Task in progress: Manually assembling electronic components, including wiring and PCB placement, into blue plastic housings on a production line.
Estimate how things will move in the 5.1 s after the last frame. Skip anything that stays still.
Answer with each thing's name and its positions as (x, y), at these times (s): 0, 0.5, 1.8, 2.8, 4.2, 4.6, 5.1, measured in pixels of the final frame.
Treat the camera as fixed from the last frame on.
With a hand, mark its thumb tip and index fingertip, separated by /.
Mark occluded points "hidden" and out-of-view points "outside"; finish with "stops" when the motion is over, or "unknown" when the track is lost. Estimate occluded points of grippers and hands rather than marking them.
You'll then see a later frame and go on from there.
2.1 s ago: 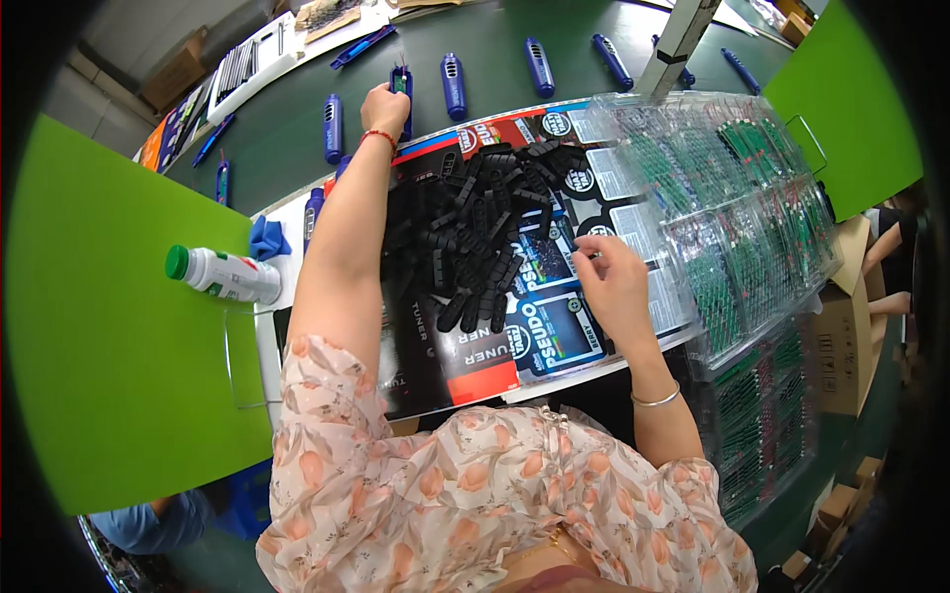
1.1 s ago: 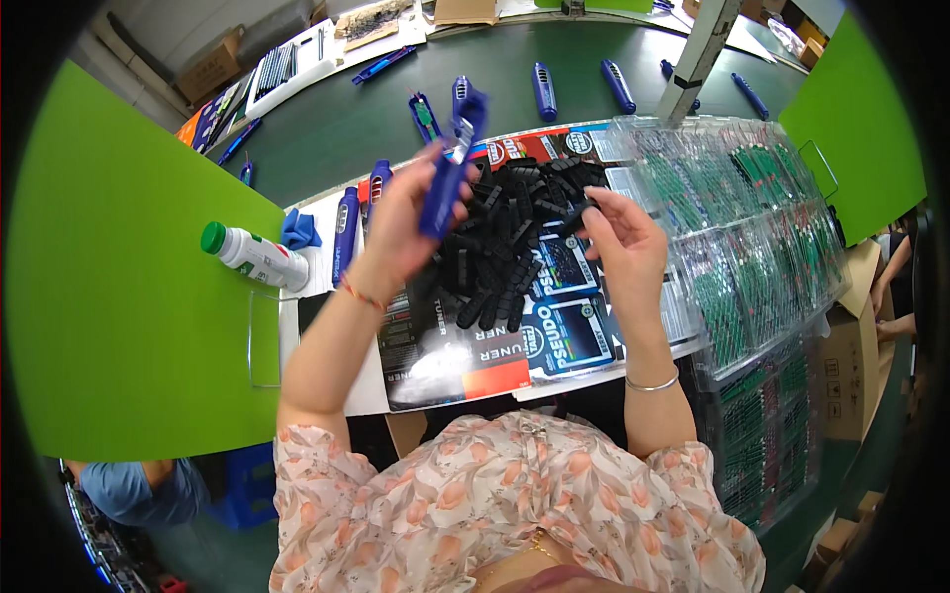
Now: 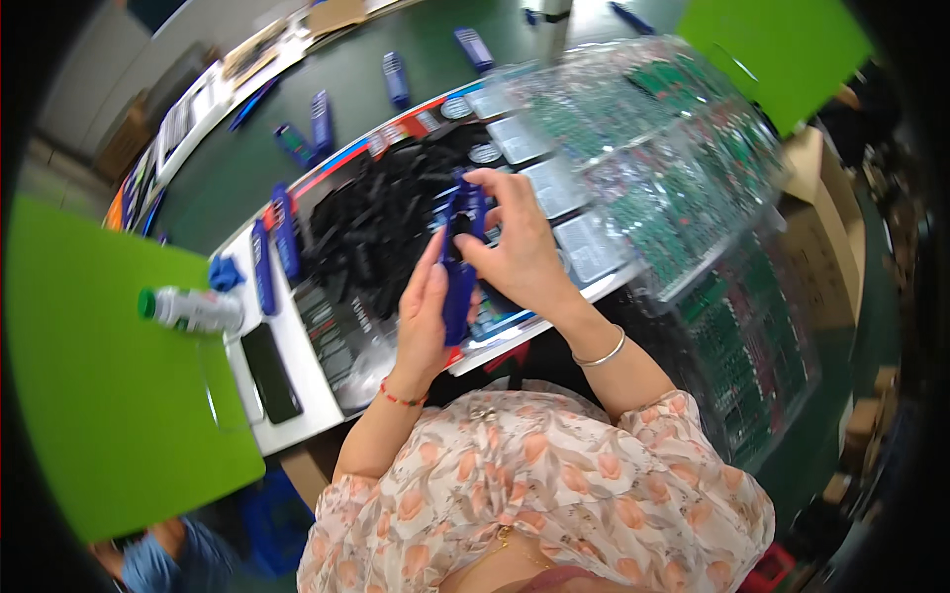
blue plastic housing: (462, 255) (474, 250) (476, 263) (461, 266) (393, 213) (308, 90) (288, 130)
black plastic button insert: (459, 236) (466, 233) (490, 236) (476, 239) hidden hidden hidden
green circuit board with wires: hidden (720, 151) (496, 267) (465, 270) (392, 200) (313, 89) (298, 122)
left hand: (439, 264)/(443, 230) (444, 254)/(449, 225) (461, 264)/(474, 229) (452, 266)/(465, 231) (415, 218)/(409, 187) (333, 106)/(328, 100) (241, 146)/(239, 156)
right hand: (474, 232)/(481, 176) (720, 146)/(720, 144) (529, 232)/(528, 202) (502, 234)/(497, 218) (470, 235)/(493, 169) (503, 261)/(500, 231) (497, 273)/(488, 249)

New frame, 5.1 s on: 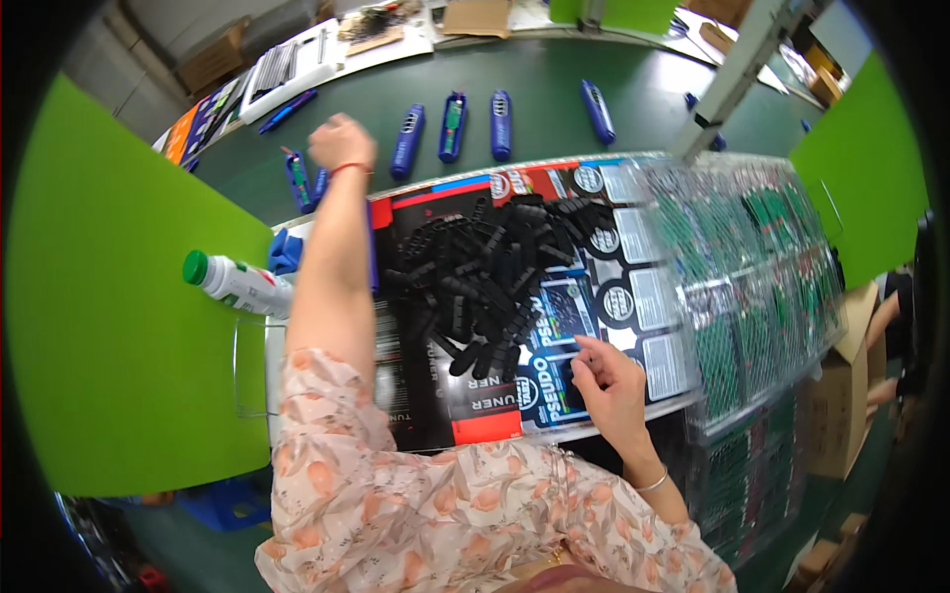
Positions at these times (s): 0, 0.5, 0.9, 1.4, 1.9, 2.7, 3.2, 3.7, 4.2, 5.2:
blue plastic housing: (322, 181) (360, 118) (493, 318) (526, 356) (546, 367) (563, 373) (594, 369) (579, 365) (571, 374) (545, 351)
black plastic button insert: hidden hidden hidden (593, 312) (555, 341) (559, 345) (585, 334) (574, 326) (572, 333) hidden
green circuit board with wires: hidden hidden hidden hidden hidden hidden (787, 309) (695, 400) (589, 417) (551, 347)
left hand: (347, 121)/(341, 129) (355, 118)/(346, 104) (471, 296)/(494, 276) (506, 347)/(515, 310) (524, 358)/(535, 320) (552, 369)/(547, 323) (572, 360)/(573, 314) (550, 339)/(563, 307) (544, 348)/(561, 312) (537, 331)/(531, 284)
right hand: (579, 365)/(580, 340) (579, 276)/(583, 259) (574, 299)/(582, 297) (591, 321)/(596, 300) (565, 342)/(572, 321) (568, 348)/(578, 334) (783, 290)/(788, 289) (708, 320)/(721, 281) (601, 349)/(606, 318) (577, 344)/(643, 283)

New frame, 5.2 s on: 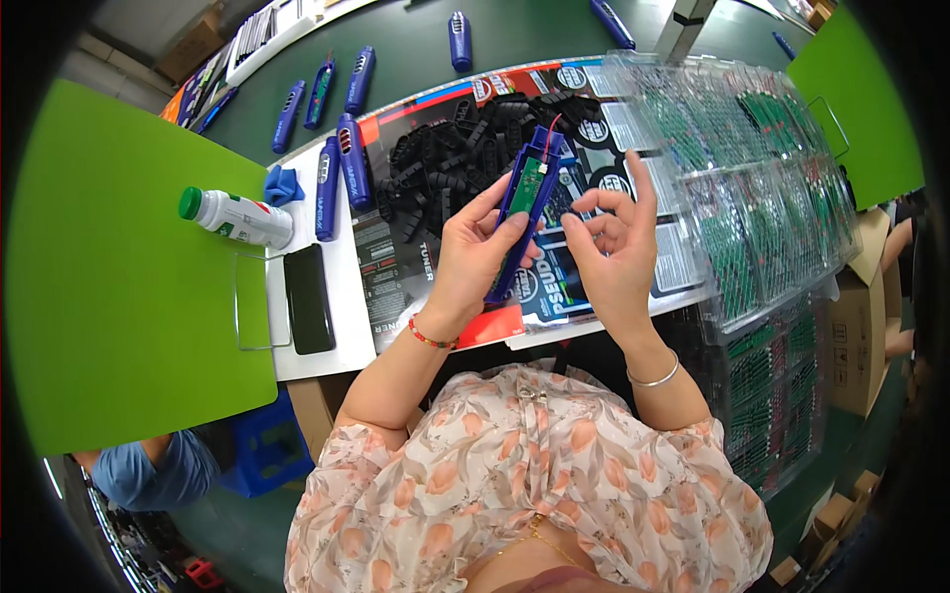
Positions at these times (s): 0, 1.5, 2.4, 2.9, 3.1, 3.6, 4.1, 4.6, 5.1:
blue plastic housing: (524, 212) (348, 68) stops
blue plastic housing: (288, 116) (277, 86) (396, 143) stops
blue plastic housing: (359, 80) (359, 80) (312, 93) (299, 61) (411, 80) (539, 231) (556, 237) (591, 229) (568, 220)
black plastic button insert: hidden hidden hidden hidden (577, 131) (542, 211) (553, 213) (564, 208) (544, 202)
green circuit board with wires: (524, 197) (348, 67) stops
left hand: (525, 215)/(516, 171) (287, 106)/(271, 106) (310, 107)/(296, 114) (313, 77)/(297, 62) (387, 101)/(395, 75) (509, 234)/(523, 200) (518, 243)/(530, 208) (535, 233)/(547, 202) (517, 231)/(525, 198)
right hand: (568, 223)/(629, 155) (583, 256)/(580, 237) (598, 240)/(597, 226) (550, 141)/(558, 122) (574, 143)/(577, 122) (558, 208)/(549, 193) (560, 211)/(569, 188) (759, 113)/(755, 110) (751, 105)/(748, 107)

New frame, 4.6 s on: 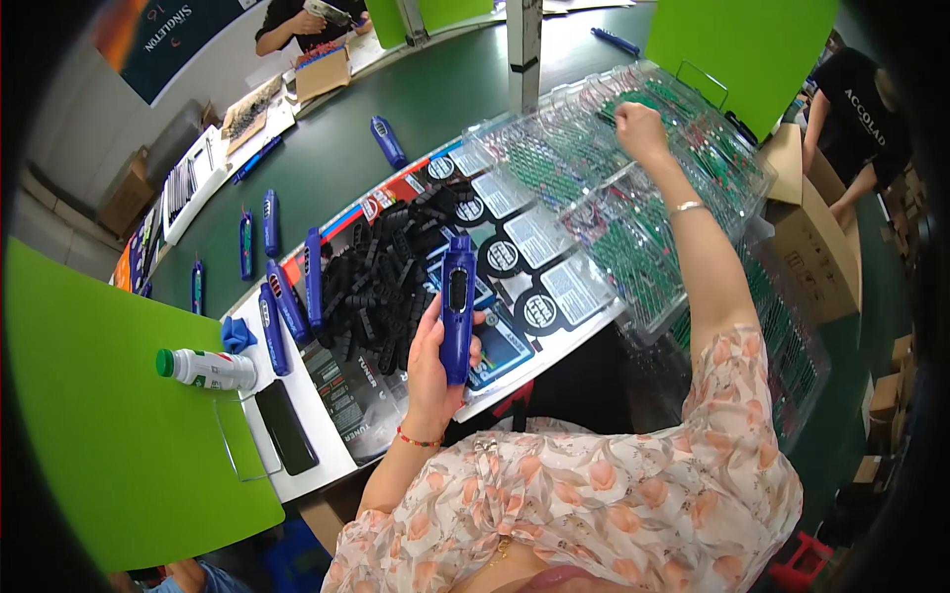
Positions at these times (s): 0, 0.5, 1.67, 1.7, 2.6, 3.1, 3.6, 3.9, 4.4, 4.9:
blue plastic housing: (457, 308) (444, 307) (388, 327) (387, 327) (380, 332) (250, 234) (239, 239) stops
blue plastic housing: (270, 222) (270, 222) (270, 222) (270, 222) (270, 222) (270, 222) (270, 222) (205, 249) (246, 247) (409, 310)
black plastic button insert: (459, 291) (441, 292) (421, 288) (421, 288) hidden hidden hidden hidden hidden hidden
black plastic button insert: hidden hidden hidden hidden hidden hidden hidden hidden (429, 203) (426, 283)
green circuit board with wires: (612, 117) (610, 107) (396, 333) (396, 334) (374, 326) (243, 231) (239, 237) stops
left hand: (439, 321)/(445, 290) (424, 325)/(427, 293) (403, 328)/(412, 290) (403, 328)/(411, 290) (418, 326)/(412, 294) (280, 221)/(275, 210) (251, 218)/(252, 229) (227, 265)/(222, 263) (292, 228)/(301, 209) (402, 315)/(408, 282)
right hand: (617, 116)/(614, 114) (615, 110)/(613, 112) (443, 284)/(439, 262) (443, 284)/(439, 261) (432, 307)/(426, 246) (469, 327)/(460, 284) (502, 278)/(487, 255) (506, 215)/(498, 203) (444, 202)/(427, 188) (429, 273)/(422, 257)

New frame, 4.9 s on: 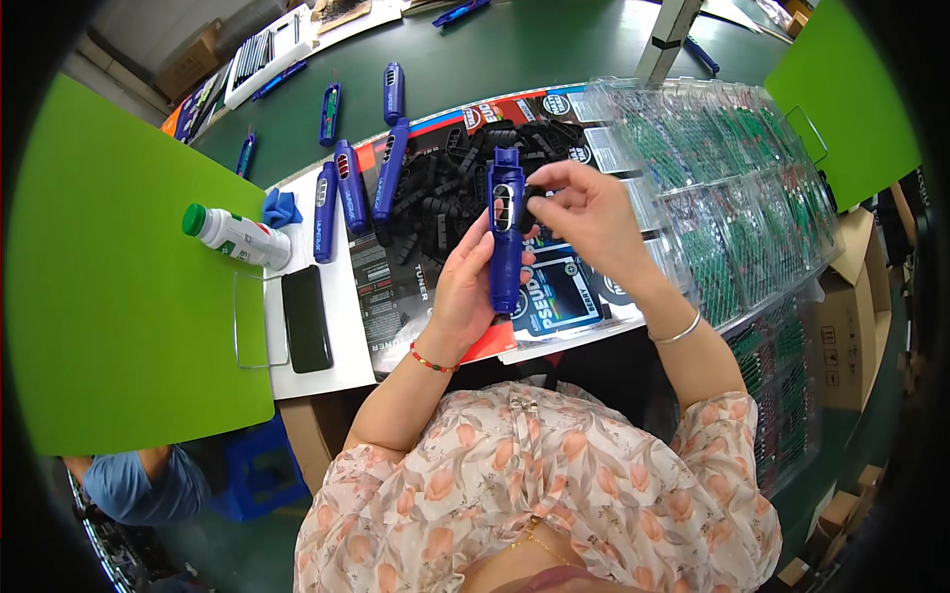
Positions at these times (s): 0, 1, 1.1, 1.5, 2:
blue plastic housing: (505, 230) (551, 229) (556, 223) (550, 221) (524, 220)
black plastic button insert: (530, 208) (555, 212) (552, 206) (545, 206) (527, 196)
green circuit board with wires: hidden hidden hidden (724, 130) (618, 165)
left hand: (489, 233)/(500, 202) (533, 232)/(536, 192) (535, 226)/(538, 189) (529, 223)/(532, 189) (505, 220)/(510, 183)
right hand: (538, 198)/(534, 180) (561, 213)/(566, 203) (592, 176)/(595, 170) (734, 128)/(734, 123) (639, 133)/(640, 96)

